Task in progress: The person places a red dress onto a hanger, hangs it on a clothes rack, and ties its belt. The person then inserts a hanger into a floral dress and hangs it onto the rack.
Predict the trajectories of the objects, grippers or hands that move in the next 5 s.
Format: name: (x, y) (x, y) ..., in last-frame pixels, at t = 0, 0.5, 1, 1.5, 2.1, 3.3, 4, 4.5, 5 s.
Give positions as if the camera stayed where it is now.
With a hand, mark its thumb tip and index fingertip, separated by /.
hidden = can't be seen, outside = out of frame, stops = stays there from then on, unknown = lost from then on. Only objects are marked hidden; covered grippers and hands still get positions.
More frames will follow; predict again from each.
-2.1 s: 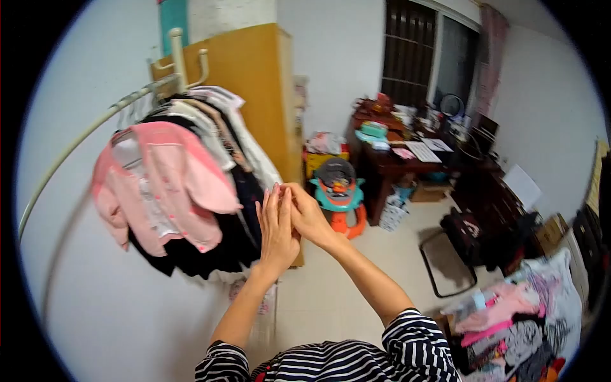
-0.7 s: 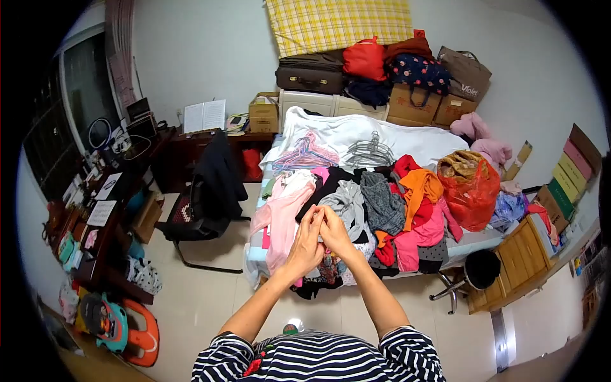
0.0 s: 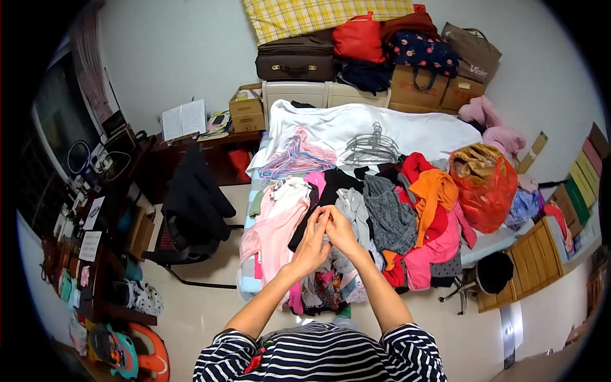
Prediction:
grey plastic hanger: hidden hidden hidden hidden hidden (346, 148) (332, 167) (321, 179) (328, 196)
left hand: (326, 243)/(327, 211) (348, 198)/(341, 171) (333, 196)/(321, 176) (318, 188)/(306, 173) (314, 175)/(307, 164) (336, 157)/(335, 156) (304, 173)/(305, 174) (289, 182)/(290, 185) (289, 220)/(275, 214)
right hand: (326, 218)/(322, 211) (338, 181)/(335, 178) (326, 177)/(324, 177) (316, 174)/(316, 173) (316, 164)/(316, 162) (338, 159)/(335, 154) (352, 163)/(349, 158) (332, 178)/(335, 182) (336, 195)/(337, 200)

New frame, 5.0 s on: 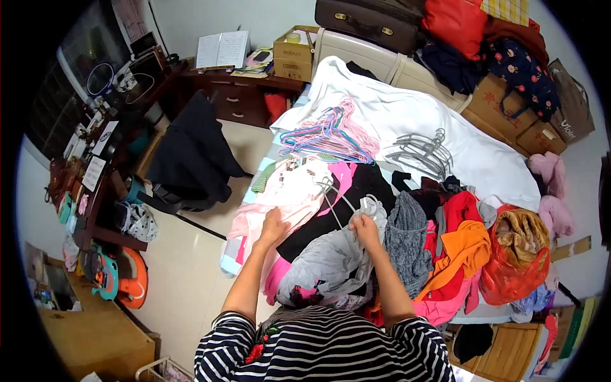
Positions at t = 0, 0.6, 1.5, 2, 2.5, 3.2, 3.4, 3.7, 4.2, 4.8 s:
red sleeveless lace dress: hidden hidden (294, 192) (294, 192) (294, 192) (309, 195) (304, 197) (317, 168) (365, 204) (358, 232)
grey plastic hanger: (344, 212) (368, 211) (360, 211) (356, 207) (354, 209) (390, 204) (389, 188) (365, 165) (410, 115) (444, 157)
light pink garment: (263, 218) (288, 240) (299, 275) stops
white garment: (294, 189) (294, 189) (311, 185) (327, 228) (336, 231) stops
left hand: (288, 222)/(275, 207) (345, 247)/(343, 243) (308, 216)/(300, 203) (357, 260)/(358, 258) (309, 213)/(310, 208) (305, 177)/(308, 175) (303, 158)/(307, 153) (305, 54)/(311, 44) (335, 202)/(345, 190) (349, 255)/(358, 217)
right hand: (354, 216)/(353, 221) (370, 222)/(365, 223) (366, 233)/(365, 232) (346, 211)/(346, 204) (360, 228)/(361, 227) (383, 214)/(381, 215) (380, 202)/(378, 198) (362, 180)/(355, 168) (390, 160)/(375, 149) (392, 197)/(384, 187)

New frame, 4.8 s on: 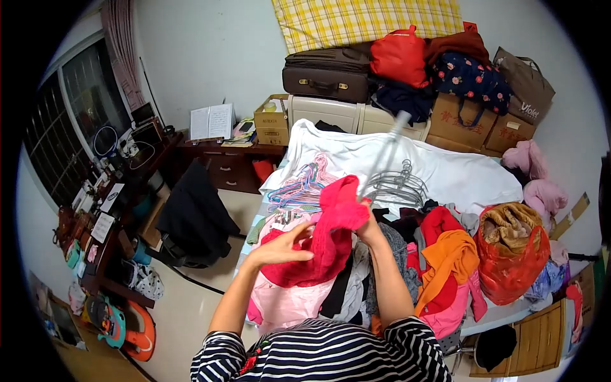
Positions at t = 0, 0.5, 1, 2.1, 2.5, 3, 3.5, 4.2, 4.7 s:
red sleeveless lace dress: (320, 244) (314, 241) (301, 247) (282, 245) (297, 253) (293, 262) (284, 234) (286, 244) (242, 220)
grey plastic hanger: (376, 172) (404, 205) (389, 203) (341, 216) (343, 190) (345, 207) (344, 228) (327, 213) (276, 148)
left hand: (313, 260)/(319, 233) (288, 201)/(298, 196) (261, 201)/(270, 197) (223, 205)/(229, 203) (277, 233)/(276, 229) (312, 224)/(318, 221) (287, 164)/(287, 160) (293, 184)/(284, 178) (218, 141)/(213, 146)
right hand: (341, 212)/(335, 207) (365, 214)/(355, 211) (367, 217)/(358, 218) (325, 217)/(328, 210) (332, 189)/(324, 200) (341, 202)/(334, 210) (360, 229)/(344, 237) (315, 200)/(321, 206) (253, 240)/(252, 209)

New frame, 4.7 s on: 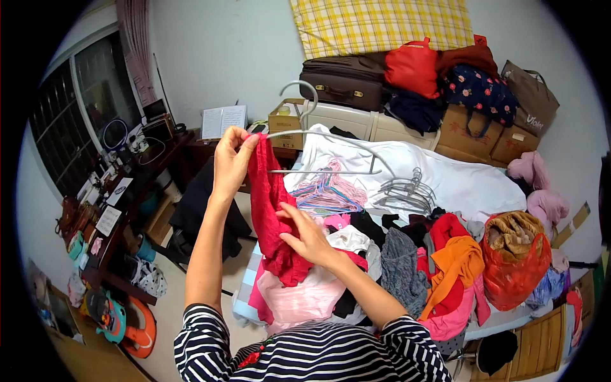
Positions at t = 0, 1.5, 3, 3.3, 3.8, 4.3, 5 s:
red sleeveless lace dress: (275, 215) (253, 327) hidden hidden hidden hidden hidden
grey plastic hanger: (313, 148) (217, 305) hidden hidden hidden hidden hidden
left hand: (256, 136)/(250, 141) (154, 307)/(151, 313) unknown
right hand: (283, 236)/(284, 205) (304, 267)/(301, 260) unknown

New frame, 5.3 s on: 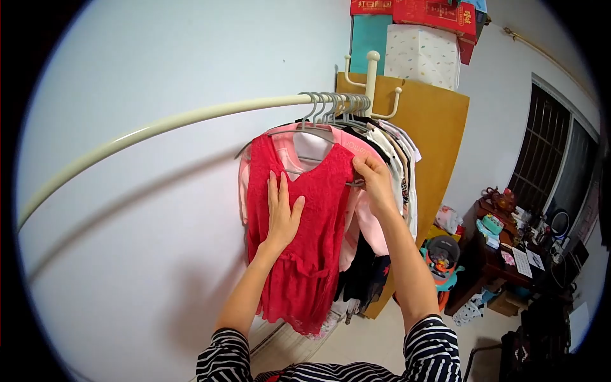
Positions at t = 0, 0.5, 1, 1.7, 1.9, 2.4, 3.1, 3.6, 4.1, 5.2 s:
red sleeveless lace dress: (299, 229) (298, 227) (300, 233) (300, 231) (295, 227) (262, 264) (235, 259) (248, 257) (253, 255) (253, 250)
grey plastic hanger: (304, 138) (247, 155) stops
left hand: (301, 197)/(282, 173) (269, 216)/(250, 206) (253, 260)/(258, 256) (279, 268)/(268, 252) (299, 291)/(294, 274) (229, 281)/(230, 270) (204, 285)/(208, 277) (218, 287)/(224, 278) (223, 283)/(229, 272) (209, 271)/(214, 261)
right hand: (357, 157)/(353, 168) (334, 231)/(338, 221) (346, 267)/(343, 263) (330, 279)/(324, 274) (305, 295)/(301, 287) (293, 259)/(291, 256) (259, 248)/(250, 246) (254, 262)/(246, 262) (251, 258)/(243, 254) (273, 241)/(268, 231)

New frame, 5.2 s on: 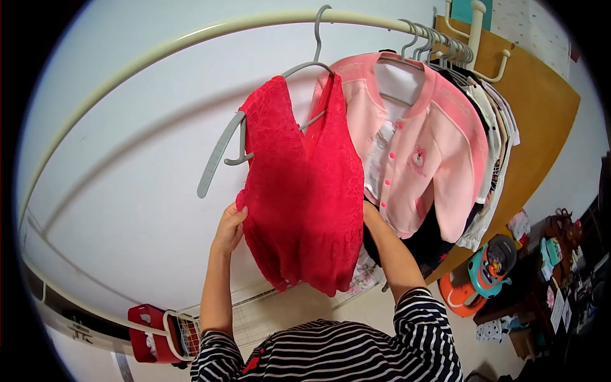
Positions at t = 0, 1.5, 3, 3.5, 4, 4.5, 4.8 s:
left hand: (245, 205)/(255, 194) (245, 214)/(250, 210) (300, 218)/(297, 208) (303, 229)/(298, 214) (290, 252)/(286, 244) (336, 296)/(338, 297) (352, 265)/(352, 264)
right hand: (330, 185)/(329, 172) (332, 202)/(329, 185) (359, 222)/(352, 215) (337, 236)/(340, 239) (362, 245)/(357, 248) (343, 272)/(339, 274) (354, 285)/(349, 288)

